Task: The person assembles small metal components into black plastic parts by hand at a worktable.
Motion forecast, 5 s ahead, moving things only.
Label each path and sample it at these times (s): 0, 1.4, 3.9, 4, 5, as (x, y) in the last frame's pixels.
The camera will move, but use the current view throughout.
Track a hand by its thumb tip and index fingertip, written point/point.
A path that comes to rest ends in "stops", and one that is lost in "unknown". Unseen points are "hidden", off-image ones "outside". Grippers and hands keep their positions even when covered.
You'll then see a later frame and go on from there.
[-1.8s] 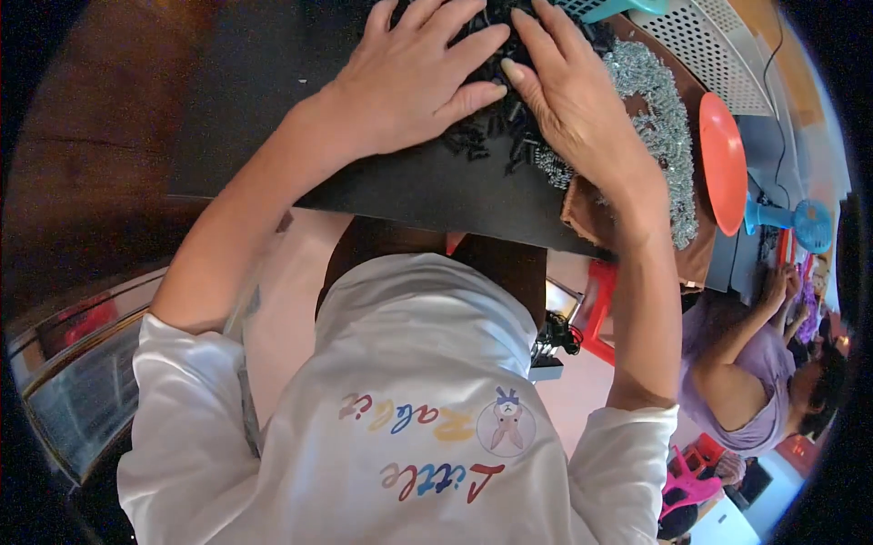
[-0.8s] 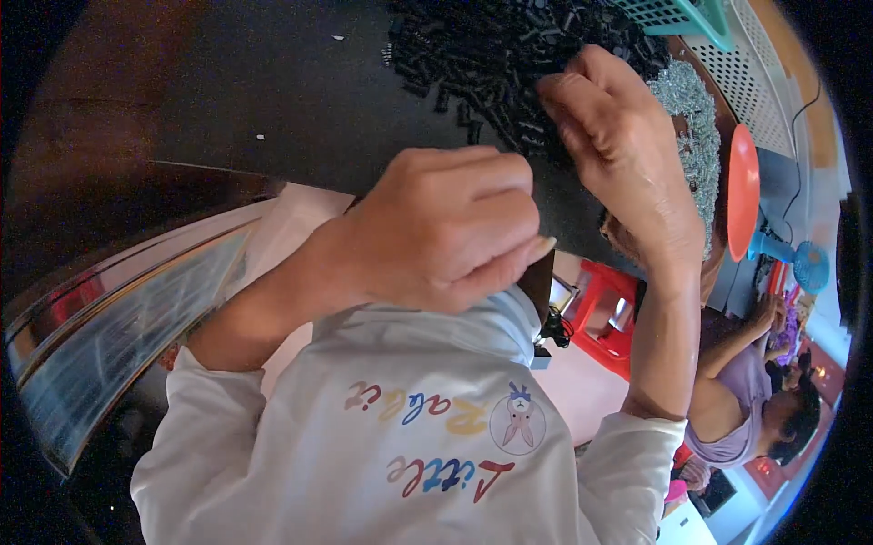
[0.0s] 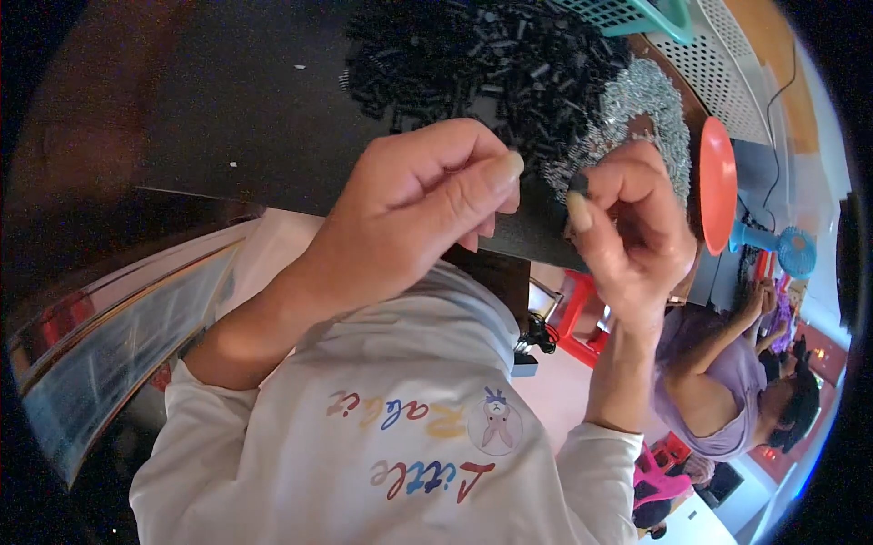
black plastic housing: (578, 183) (542, 355) (427, 309) (425, 308) (490, 230)
left hand: (512, 178)/(507, 200) (526, 347)/(534, 344) (398, 298)/(421, 309) (395, 295)/(419, 304) (452, 199)/(485, 220)
right hand: (567, 201)/(587, 182) (653, 251)/(658, 236) (496, 252)/(469, 221) (494, 251)/(465, 220) (539, 234)/(538, 202)

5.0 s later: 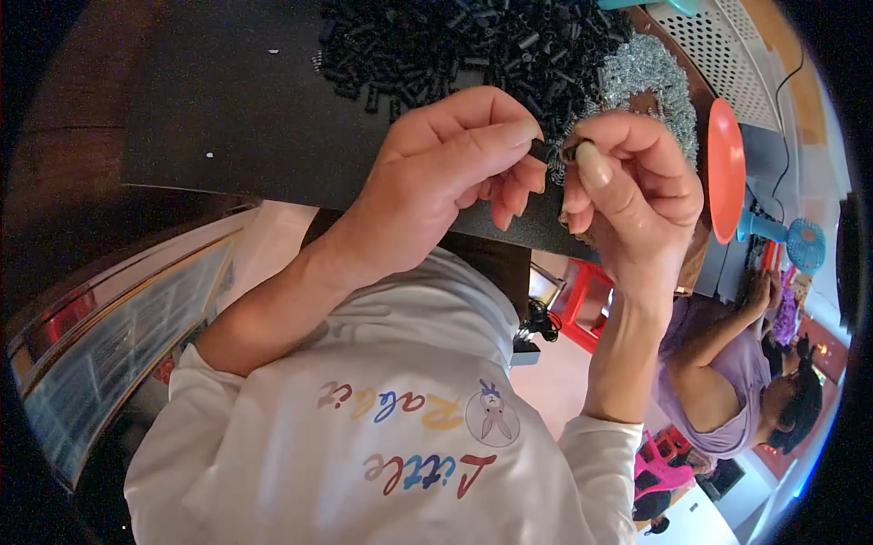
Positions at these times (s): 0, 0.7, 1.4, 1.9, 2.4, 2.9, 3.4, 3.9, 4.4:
black plastic housing: (540, 151) (559, 183) (563, 209) (560, 215) (560, 221) (562, 232) (557, 236) (557, 224) (558, 223)
black plastic plunger: (570, 153) (582, 211) (580, 232) (576, 237) (580, 252) (576, 254) (569, 255) (574, 250) (571, 248)
left hand: (508, 119)/(535, 145) (538, 163)/(557, 171) (549, 194)/(556, 203) (546, 201)/(553, 212) (545, 208)/(554, 219) (550, 220)/(551, 225) (550, 219)/(544, 230) (551, 204)/(553, 222) (553, 204)/(551, 219)
right hand: (584, 158)/(582, 131) (560, 222)/(596, 206) (560, 238)/(599, 228) (552, 246)/(590, 237) (558, 258)/(597, 247) (557, 264)/(593, 249) (556, 261)/(582, 250) (557, 253)/(588, 245) (549, 258)/(582, 242)

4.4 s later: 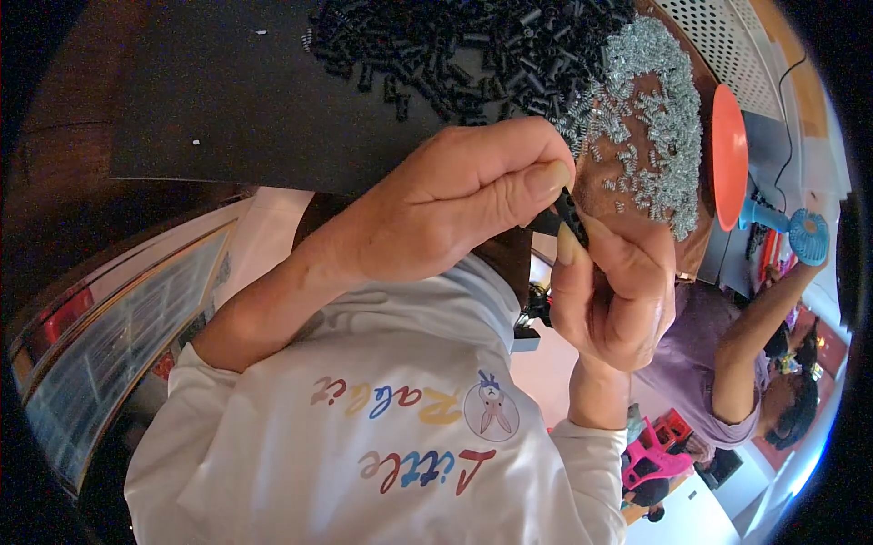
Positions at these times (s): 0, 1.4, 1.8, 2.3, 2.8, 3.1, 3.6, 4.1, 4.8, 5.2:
black plastic housing: (565, 203) (558, 212) (558, 199) (560, 196) (562, 208) (561, 212) (560, 220) (558, 209) (735, 162) (737, 143)
black plastic plunger: (578, 230) (570, 233) (573, 224) (574, 218) (576, 231) (571, 231) (552, 240) hidden hidden hidden
left hand: (560, 183)/(557, 199) (561, 189)/(551, 204) (559, 175)/(554, 193) (558, 176)/(558, 193) (555, 188)/(550, 205) (558, 195)/(551, 206) (571, 185)/(548, 214) (572, 172)/(531, 205) (562, 191)/(529, 227) (563, 216)/(522, 244)
right hand: (555, 240)/(590, 223) (552, 241)/(579, 225) (549, 226)/(585, 218) (554, 225)/(587, 216) (566, 240)/(590, 227) (558, 238)/(585, 230) (518, 241)/(570, 159) (518, 205)/(571, 184) (734, 173)/(739, 160) (736, 184)/(735, 164)

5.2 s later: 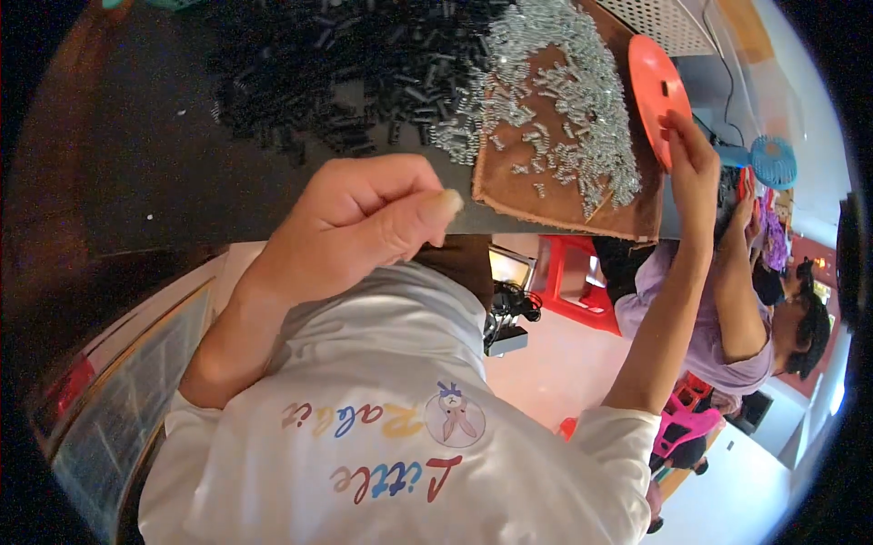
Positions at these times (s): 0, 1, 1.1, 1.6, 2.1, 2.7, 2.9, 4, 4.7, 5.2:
black plastic housing: hidden hidden hidden (438, 91) (465, 183) (484, 192) (490, 191) (408, 154) (410, 132) (392, 131)
left hand: (448, 206)/(423, 241) (481, 257)/(428, 246) (480, 253)/(426, 244) (451, 217)/(431, 218) (435, 157)/(456, 195) (453, 163)/(480, 186) (463, 167)/(486, 183) (361, 124)/(398, 143) (362, 102)/(400, 126) (345, 104)/(387, 120)
right hand: (672, 132)/(667, 113) (457, 72)/(439, 52) (440, 80)/(427, 58) (450, 104)/(458, 84) (465, 203)/(482, 174) (486, 209)/(501, 180) (499, 208)/(512, 180) (549, 95)/(544, 76) (531, 97)/(536, 83) (527, 94)/(512, 63)

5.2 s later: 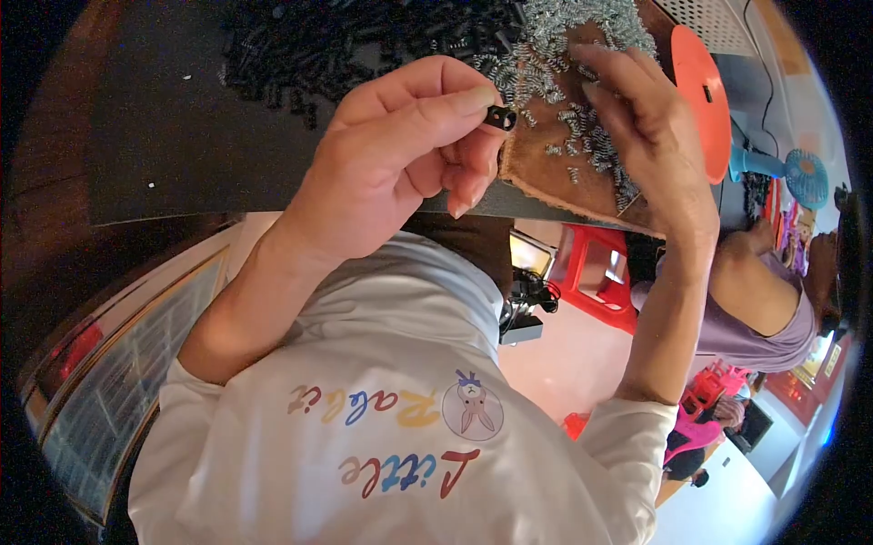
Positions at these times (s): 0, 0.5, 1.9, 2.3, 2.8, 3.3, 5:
black plastic housing: (501, 119) (494, 120) (561, 111) (556, 114) (449, 170) (416, 151) (524, 165)
black plastic plunger: hidden hidden hidden hidden hidden (427, 60) (569, 194)
left hand: (456, 86)/(492, 107) (449, 87)/(485, 110) (540, 91)/(557, 105) (542, 99)/(545, 145) (434, 149)/(450, 170) (389, 132)/(410, 163) (493, 131)/(516, 168)
right hand: (600, 97)/(589, 66) (594, 94)/(584, 69) (573, 131)/(592, 132) (549, 130)/(582, 122) (504, 61)/(499, 47) (453, 70)/(455, 51) (542, 222)/(589, 202)

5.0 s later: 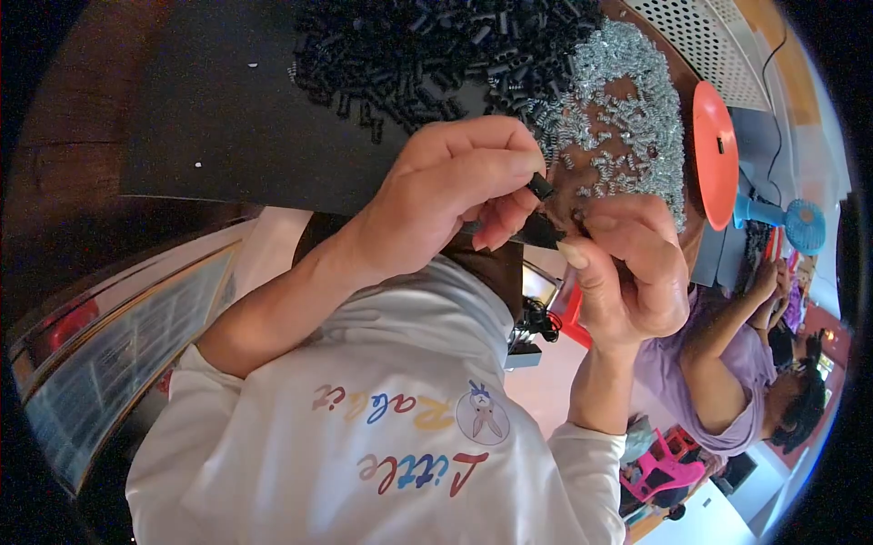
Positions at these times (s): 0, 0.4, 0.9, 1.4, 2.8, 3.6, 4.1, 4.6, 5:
black plastic housing: (540, 187) (533, 189) (543, 193) (551, 182) (545, 179) (558, 188) (694, 160) (724, 149) (710, 140)
left hand: (516, 152)/(532, 189) (520, 158)/(528, 195) (542, 162)/(542, 198) (552, 157)/(546, 199) (560, 157)/(544, 199) (584, 155)/(562, 213) (572, 183)/(523, 231) (584, 233)/(528, 247) (555, 312)/(515, 290)
right hand: (550, 242)/(595, 228) (556, 233)/(582, 218) (562, 228)/(588, 217) (564, 216)/(592, 206) (543, 216)/(583, 198) (534, 200)/(580, 196) (673, 172)/(689, 162) (721, 167)/(721, 151) (571, 134)/(560, 110)

